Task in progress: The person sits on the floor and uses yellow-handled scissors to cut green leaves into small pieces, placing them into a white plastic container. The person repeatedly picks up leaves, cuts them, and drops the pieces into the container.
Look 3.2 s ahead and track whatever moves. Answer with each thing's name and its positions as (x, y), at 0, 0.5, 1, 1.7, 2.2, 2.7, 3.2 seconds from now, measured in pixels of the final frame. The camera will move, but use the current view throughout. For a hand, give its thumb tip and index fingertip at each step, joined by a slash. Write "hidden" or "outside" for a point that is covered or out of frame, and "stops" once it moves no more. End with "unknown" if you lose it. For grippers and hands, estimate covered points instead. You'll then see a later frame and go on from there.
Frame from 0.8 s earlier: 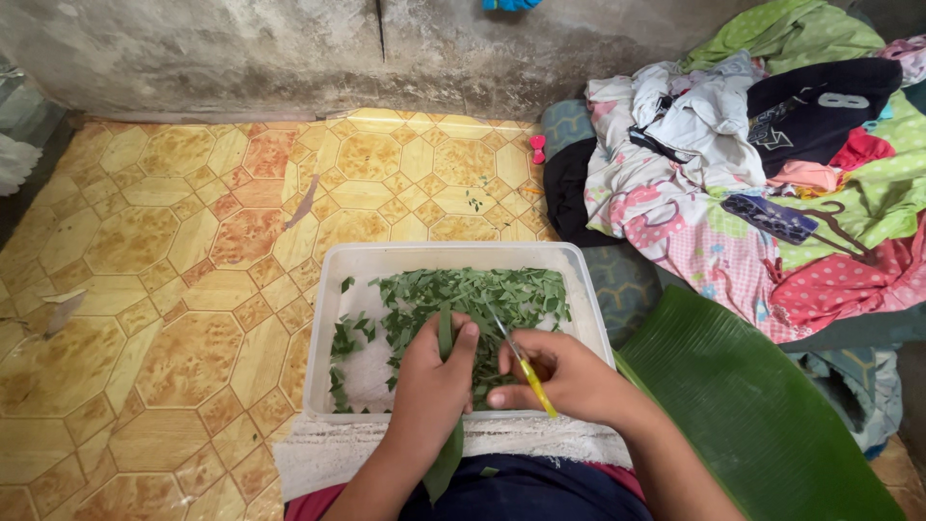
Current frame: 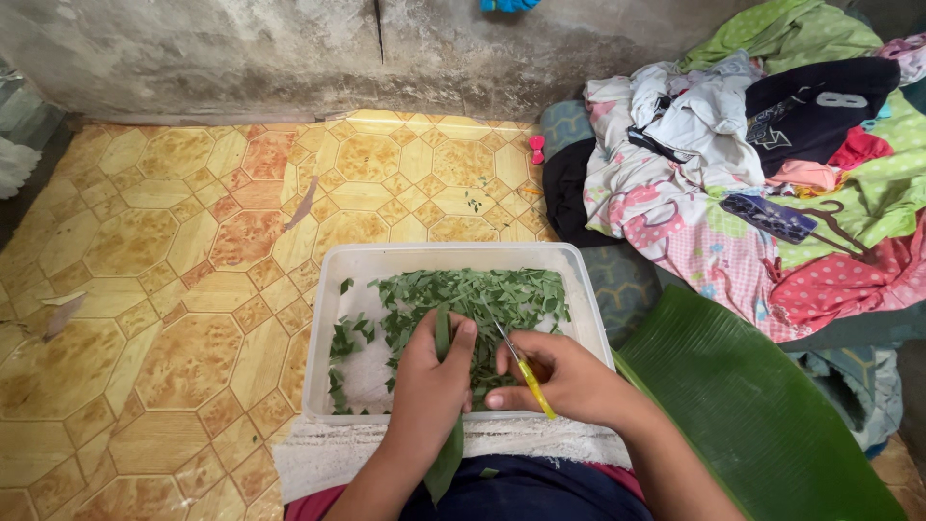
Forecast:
yellow-handled scissors: (524, 368) (518, 374) (523, 367) (519, 372) (517, 370) (515, 370) (534, 345)
left hand: (469, 324)/(471, 335) (470, 320)/(474, 328) (487, 336)/(486, 343) (488, 337)/(486, 345) (482, 337)/(484, 348) (484, 337)/(485, 351) (482, 329)/(480, 343)
right hand: (492, 405)/(511, 382) (491, 421)/(500, 387) (491, 404)/(509, 383) (489, 411)/(507, 385) (487, 411)/(509, 387) (485, 412)/(507, 389) (496, 370)/(515, 354)

